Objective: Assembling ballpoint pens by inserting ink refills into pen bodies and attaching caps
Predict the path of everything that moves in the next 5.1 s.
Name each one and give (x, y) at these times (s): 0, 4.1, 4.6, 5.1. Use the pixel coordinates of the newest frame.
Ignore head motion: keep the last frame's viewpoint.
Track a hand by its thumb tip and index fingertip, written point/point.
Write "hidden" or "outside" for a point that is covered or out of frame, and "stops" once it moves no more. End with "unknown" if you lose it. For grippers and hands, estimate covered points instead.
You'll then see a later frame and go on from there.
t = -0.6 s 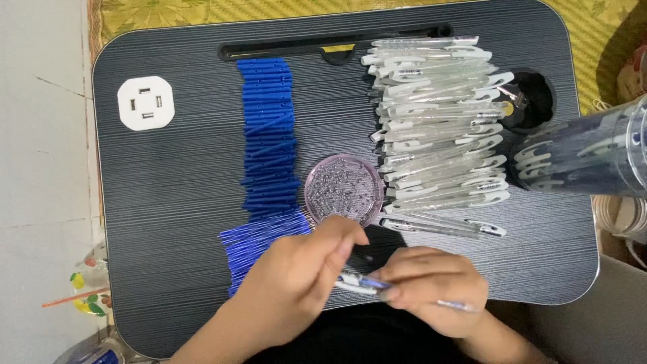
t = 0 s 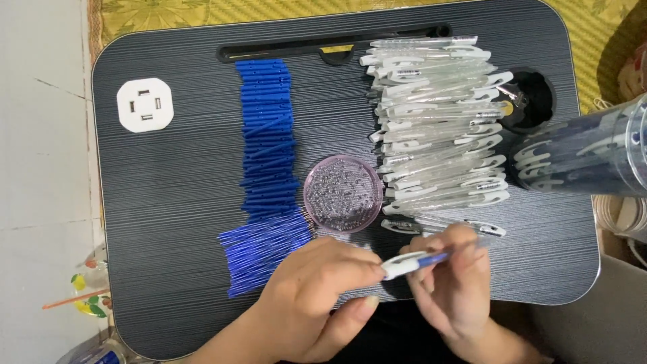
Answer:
left hand: (371, 298)/(379, 275) (336, 263)/(353, 253) (333, 247)/(343, 230) (368, 249)/(377, 222)

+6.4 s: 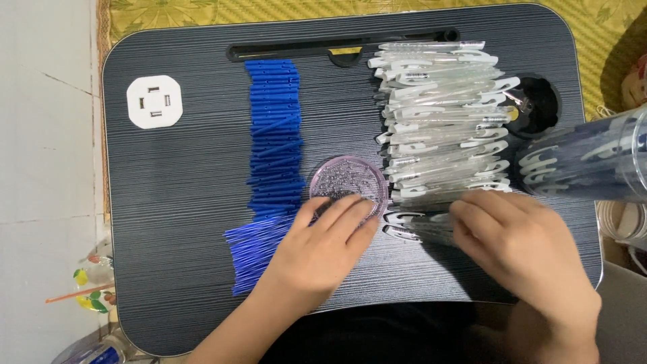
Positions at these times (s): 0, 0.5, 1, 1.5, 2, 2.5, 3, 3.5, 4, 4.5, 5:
clear pen barrel with white clip: hidden (572, 254) (544, 238) (537, 223) (523, 221) stops
left hand: (350, 235)/(373, 219) (326, 218)/(348, 212) (362, 211)/(351, 214) (356, 212)/(348, 221) (336, 213)/(363, 201) (346, 209)/(360, 190) (346, 202)/(354, 190) (368, 218)/(344, 219) (357, 214)/(365, 203) (365, 212)/(357, 212) (369, 217)/(361, 209)
right hand: (453, 220)/(459, 213) (565, 263)/(593, 248) (531, 243)/(533, 223) (547, 223)/(531, 218) (526, 218)/(513, 218) stops

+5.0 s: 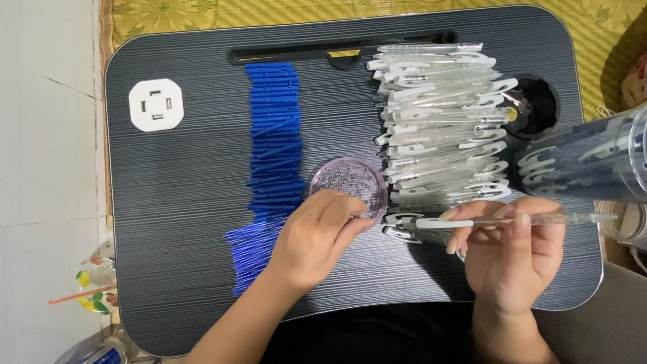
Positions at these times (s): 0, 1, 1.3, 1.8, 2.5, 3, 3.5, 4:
clear pen barrel with white clip: (518, 220) (519, 220) (518, 220) (517, 220) (516, 220) (516, 220) (517, 222) (447, 260)
left hand: (368, 220)/(360, 212) (374, 229)/(347, 226) (372, 232)/(348, 233) (368, 221)/(369, 215) (368, 220)/(360, 217) (358, 216)/(365, 215) (358, 212)/(366, 196) (369, 225)/(375, 224)
right hand: (521, 217)/(509, 219) (521, 216)/(511, 217) (520, 217)/(511, 215) (520, 217)/(512, 216) (518, 217)/(511, 217) (517, 216)/(508, 217) (519, 218)/(512, 217) (408, 250)/(403, 240)

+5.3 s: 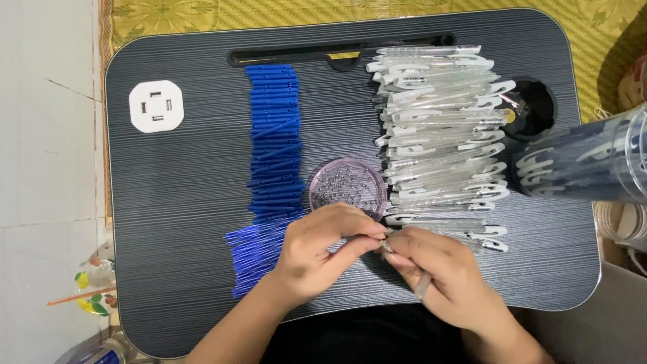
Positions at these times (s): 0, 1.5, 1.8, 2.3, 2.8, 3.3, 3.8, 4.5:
clear pen barrel with white clip: (425, 281) (441, 281) (445, 290) (410, 248) (520, 274) (446, 259) (444, 265) (443, 267)
small metal spring: (386, 244) (390, 248) (389, 250) (368, 211) (372, 220) (366, 221) stops
left hand: (380, 240)/(381, 232) (383, 251)/(385, 243) (384, 253)/(378, 229) (363, 217)/(367, 206) (369, 225)/(366, 211) (363, 226)/(354, 212) (359, 223)/(349, 212) (359, 225)/(349, 210)
right hand: (395, 260)/(382, 249) (376, 275)/(392, 239) (382, 269)/(394, 239) (389, 225)/(386, 200) (507, 277)/(455, 244) (436, 264)/(419, 243) (439, 273)/(422, 251) (437, 276)/(417, 251)

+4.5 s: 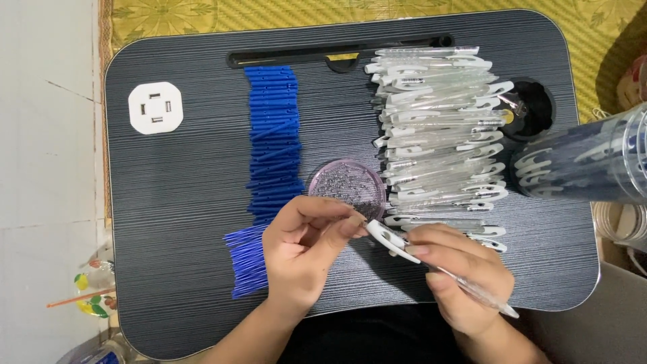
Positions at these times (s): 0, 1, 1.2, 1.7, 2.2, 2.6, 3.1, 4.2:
clear pen barrel with white clip: (441, 268) (440, 272) (440, 271) (440, 256) (440, 238) (480, 232) (479, 232) (431, 250)
small metal spring: (364, 221) (365, 221) (363, 230) (357, 250) hidden hidden hidden hidden
left hand: (357, 226)/(347, 211) (349, 221)/(340, 216) (362, 230)/(356, 222) (376, 263)/(366, 245) (363, 258)/(350, 238) (297, 250)/(275, 232) (287, 243)/(273, 244) (290, 286)/(329, 230)
right hand: (435, 277)/(415, 252) (436, 285)/(417, 263) (434, 280)/(416, 259) (443, 256)/(412, 250) (456, 230)/(435, 233) (498, 221)/(481, 225) (495, 222)/(478, 225) (443, 245)/(419, 250)

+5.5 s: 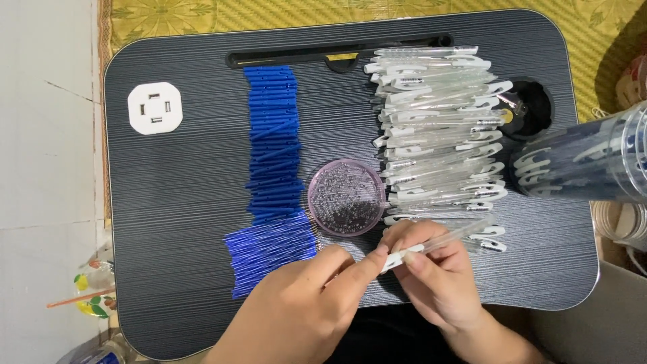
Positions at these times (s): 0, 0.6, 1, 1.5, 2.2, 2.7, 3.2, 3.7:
clear pen barrel with white clip: (437, 243) (416, 246) (447, 229) (444, 228) (437, 225) (436, 226) (442, 225) (441, 249)
blue ink refill: (398, 260) hidden hidden hidden (447, 222) (453, 221) (457, 220) (460, 245)
blue plastic pen cap: hidden hidden hidden hidden (364, 202) (396, 244) (395, 247) (376, 263)
left hand: (347, 280)/(380, 251) (351, 352)/(359, 270) (285, 176)/(285, 165) (270, 156)/(268, 150) (320, 225)/(347, 208) (354, 256)/(387, 237) (352, 254)/(386, 237) (361, 265)/(369, 258)
right hand: (407, 258)/(399, 252) (410, 253)/(398, 251) (454, 230)/(442, 226) (450, 229)/(441, 224) (432, 230)/(420, 228) (429, 230)/(419, 227) (435, 229)/(427, 229) (412, 256)/(406, 247)

